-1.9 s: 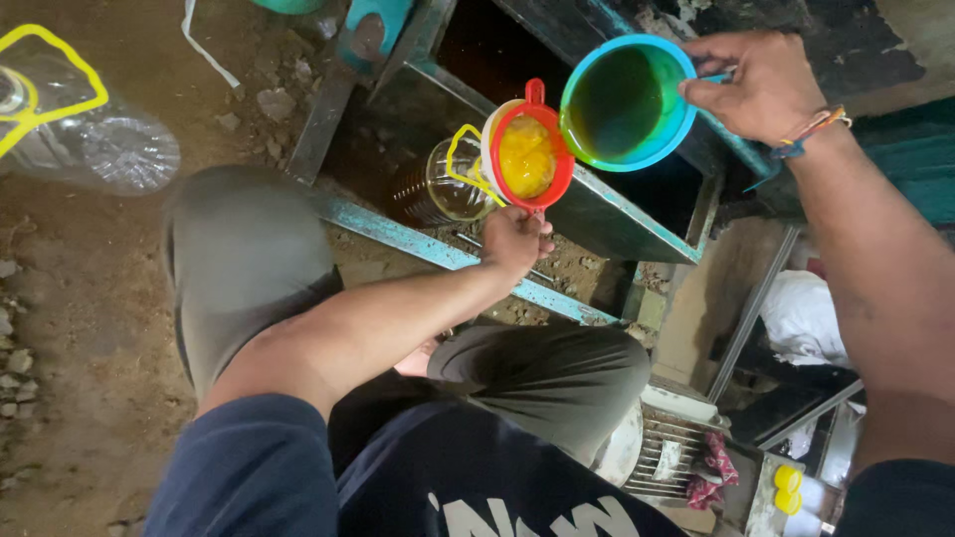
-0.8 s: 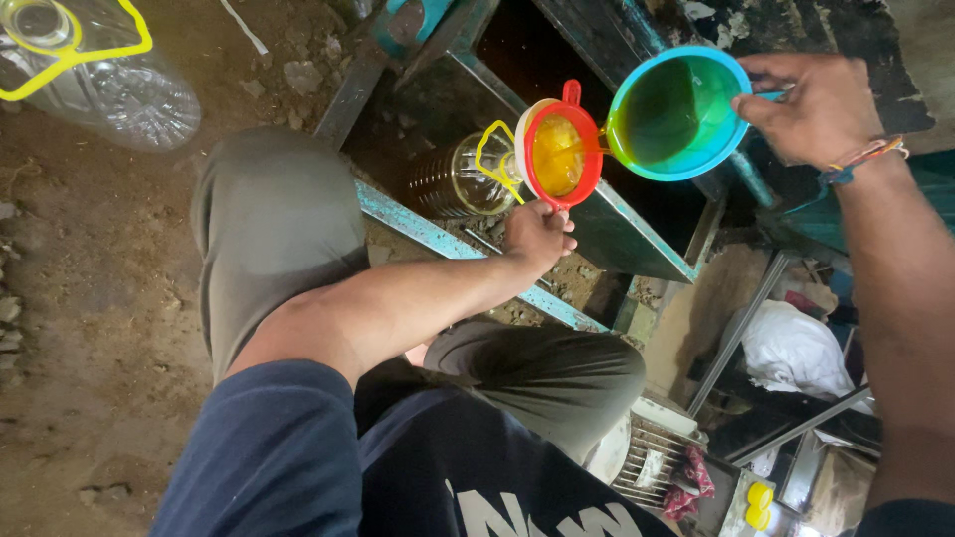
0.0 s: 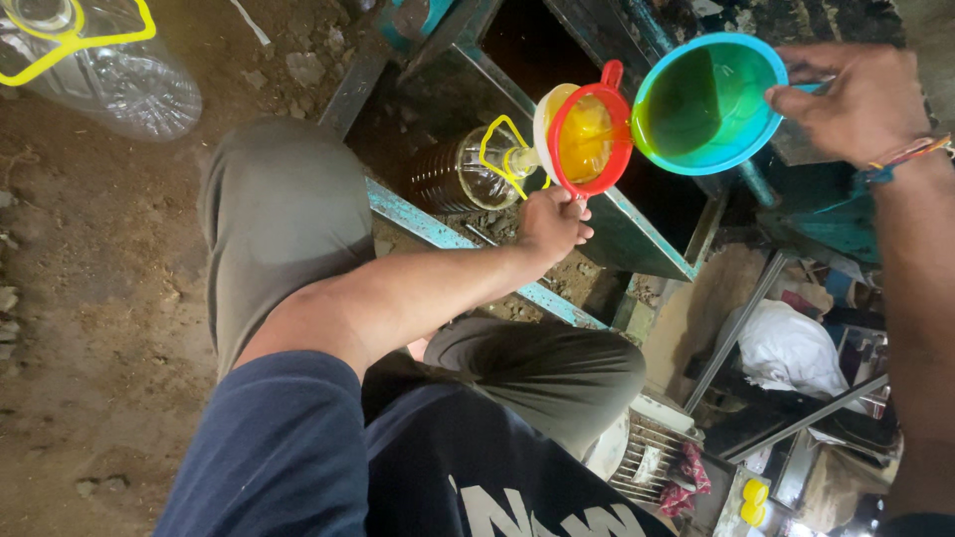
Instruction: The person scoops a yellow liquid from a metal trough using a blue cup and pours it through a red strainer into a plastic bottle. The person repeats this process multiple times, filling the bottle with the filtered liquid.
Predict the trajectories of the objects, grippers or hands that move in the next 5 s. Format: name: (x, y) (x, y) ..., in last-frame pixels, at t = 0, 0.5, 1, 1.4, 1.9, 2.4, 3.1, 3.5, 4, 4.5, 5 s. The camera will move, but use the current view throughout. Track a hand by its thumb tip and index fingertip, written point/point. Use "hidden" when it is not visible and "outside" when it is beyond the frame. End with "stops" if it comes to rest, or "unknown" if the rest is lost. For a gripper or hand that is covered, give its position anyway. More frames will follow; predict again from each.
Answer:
blue plastic cup: (710, 103) (715, 99) (716, 96) (707, 94) (701, 95) (703, 91) (700, 89) (697, 87) (695, 85) stops
right hand: (773, 93)/(776, 53) (779, 87)/(787, 46) (781, 88)/(797, 45) (767, 89)/(778, 42) (768, 96)/(777, 56) (765, 94)/(774, 55) (758, 99)/(765, 58) (753, 102)/(759, 66) (749, 103)/(754, 71) (738, 112)/(745, 76) (712, 125)/(717, 84)

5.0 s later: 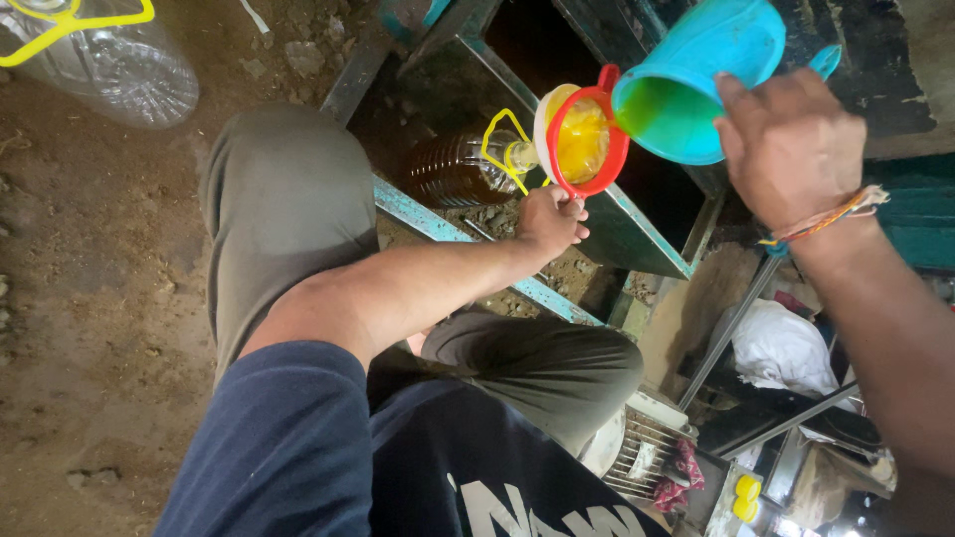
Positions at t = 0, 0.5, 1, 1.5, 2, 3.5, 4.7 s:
blue plastic cup: (698, 81) (692, 82) (685, 86) (687, 106) (679, 137) (650, 209) (668, 139)
red strainer with white funnel: (583, 140) (584, 141) (580, 140) (577, 140) (574, 142) (569, 147) (605, 152)
left hand: (580, 201)/(583, 203) (580, 203)/(583, 204) (581, 203)/(584, 205) (578, 202)/(584, 207) (574, 210)/(578, 213) (575, 213)/(574, 215) (600, 216)/(601, 223)
right hand: (717, 125)/(723, 85) (703, 159)/(691, 123) (705, 139)/(704, 108) (748, 106)/(757, 67) (714, 150)/(727, 136) (656, 219)/(667, 217) (695, 162)/(700, 157)

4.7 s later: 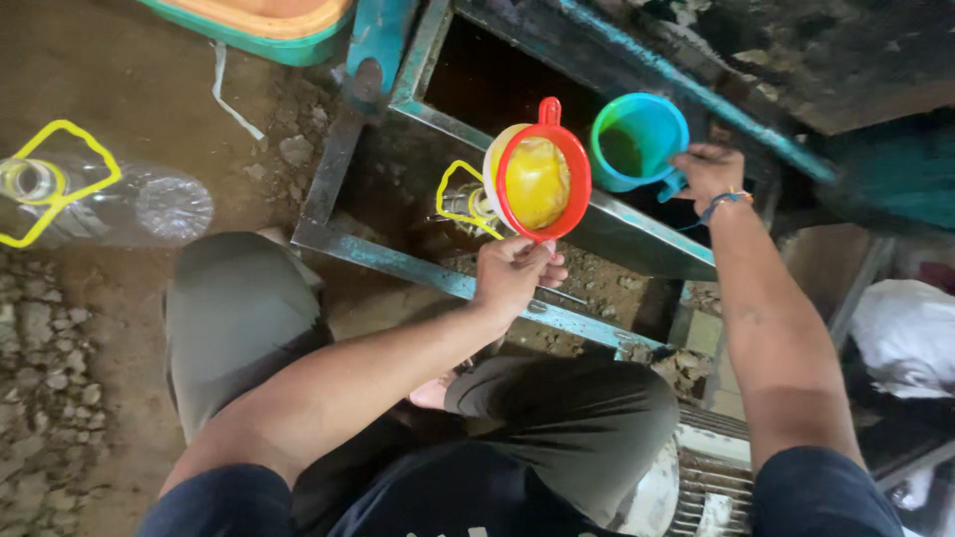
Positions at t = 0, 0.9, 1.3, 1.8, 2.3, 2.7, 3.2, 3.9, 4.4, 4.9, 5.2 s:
blue plastic cup: (639, 142) (645, 123) (653, 116) (620, 131) (621, 128) (627, 124) (616, 129) (659, 110) (636, 125) (624, 129) (632, 120)
right hand: (672, 158)/(679, 151) (692, 142)/(695, 128) (717, 122)/(721, 91) (681, 124)/(678, 91) (681, 120)/(684, 82) (691, 114)/(692, 81) (680, 119)/(673, 86) (721, 105)/(718, 79) (698, 114)/(701, 82) (683, 120)/(682, 90) (696, 113)/(697, 79)

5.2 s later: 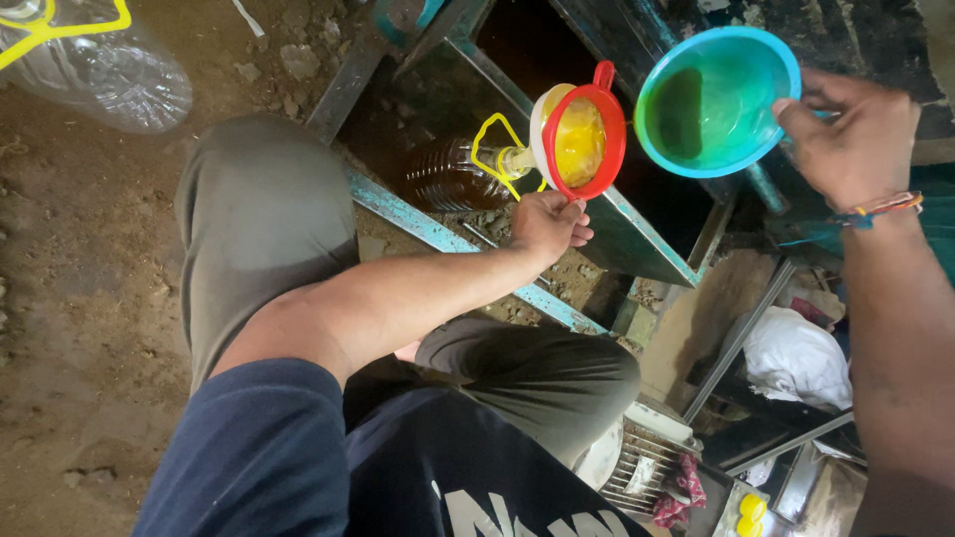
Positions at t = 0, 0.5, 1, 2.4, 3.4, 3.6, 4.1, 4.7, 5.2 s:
blue plastic cup: (718, 101) (712, 111) (715, 106) (694, 158) (754, 210) (781, 253) (693, 340) (680, 332) (696, 348)
red strainer with white funnel: (580, 142) (582, 144) (581, 142) (574, 142) (572, 148) (576, 142) (590, 153) (591, 161) (584, 176)
left hand: (581, 202)/(587, 212) (580, 205)/(587, 213) (581, 203)/(586, 209) (570, 205)/(575, 210) (562, 207)/(563, 209) (565, 203)/(560, 203) (570, 212)/(568, 213) (572, 222)/(572, 218) (572, 240)/(571, 240)
right hand: (787, 108)/(798, 75) (778, 116)/(789, 85) (782, 110)/(793, 81) (723, 194)/(720, 195) (767, 246)/(761, 248) (813, 293)/(805, 296) (696, 363)/(688, 365) (684, 351)/(676, 356) (660, 297)/(641, 286)

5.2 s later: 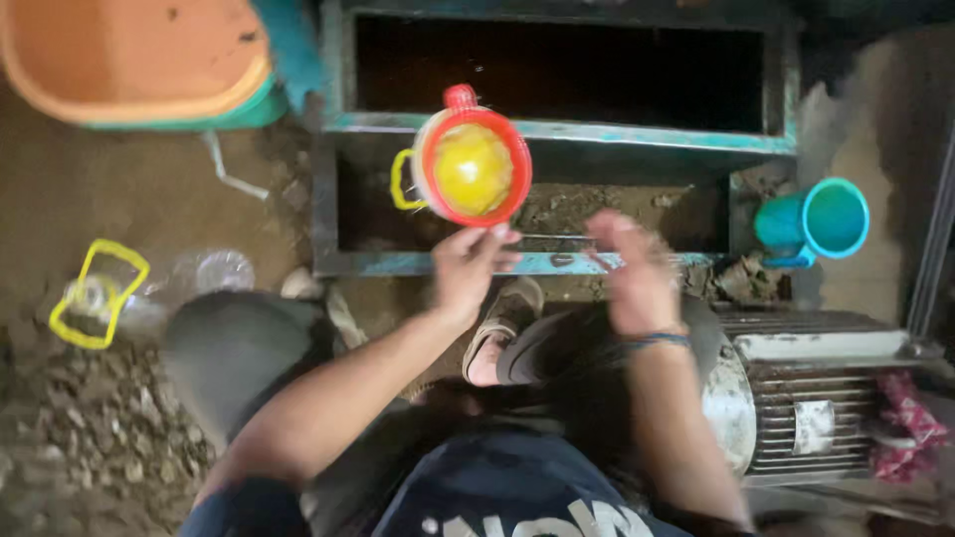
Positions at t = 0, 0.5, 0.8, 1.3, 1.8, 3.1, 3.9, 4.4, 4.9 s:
red strainer with white funnel: (473, 166) (518, 187) (529, 187) (559, 173) (555, 174) (655, 74) (796, 205) (883, 251) (883, 251)
red patterned cloth: (907, 427) (907, 427) (907, 427) (907, 427) (907, 427) (907, 427) (907, 427) (872, 336) (756, 351)
left hand: (499, 229)/(507, 226) (521, 253)/(521, 257) (533, 288)/(518, 292) (500, 360)/(497, 357) (497, 359)/(495, 356) (483, 332)/(488, 323) (441, 332)/(445, 308) (460, 304)/(470, 276) (554, 347)/(569, 322)
right hand: (625, 230)/(605, 227) (527, 236)/(511, 241) (544, 231)/(529, 233) (570, 222)/(559, 227) (569, 221)/(557, 226) (635, 129)/(622, 127) (788, 220)/(771, 224) (871, 345)/(890, 367) (750, 385)/(765, 382)

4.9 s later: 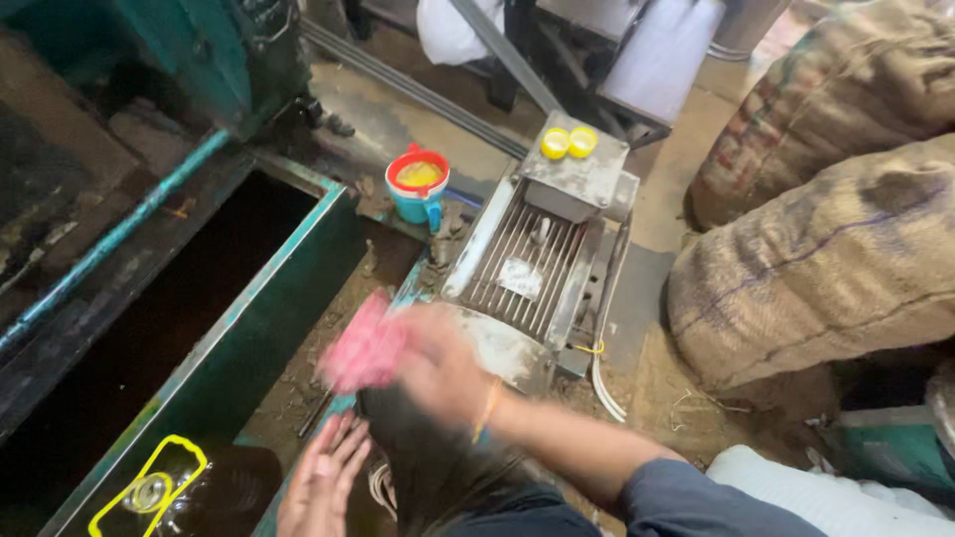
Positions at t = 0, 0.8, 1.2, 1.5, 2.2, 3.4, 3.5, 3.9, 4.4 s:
red patterned cloth: (367, 345) (420, 428) (419, 462) (392, 465) (531, 208) (612, 216) stops
yellow bottle cap: (555, 143) (555, 143) (555, 143) (555, 143) (555, 143) (408, 425) (387, 440) (322, 448) (292, 465)
white inner bottle plug: hidden hidden hidden hidden hidden hidden (359, 499) (318, 534) (225, 442)
left hand: (329, 463)/(333, 428) (435, 458)/(426, 454) (423, 478)/(404, 453) (398, 480)/(367, 480) (424, 478)/(421, 443) (357, 461)/(361, 418) (314, 492)/(314, 452) (252, 527)/(244, 494) (223, 531)/(222, 507)
right hand: (400, 359)/(395, 351) (442, 482)/(421, 433) (453, 527)/(405, 473) (444, 530)/(388, 521) (550, 230)/(541, 209) (396, 495)/(392, 486) (376, 511)/(373, 496) (339, 528)/(331, 529) (242, 434)/(227, 442)

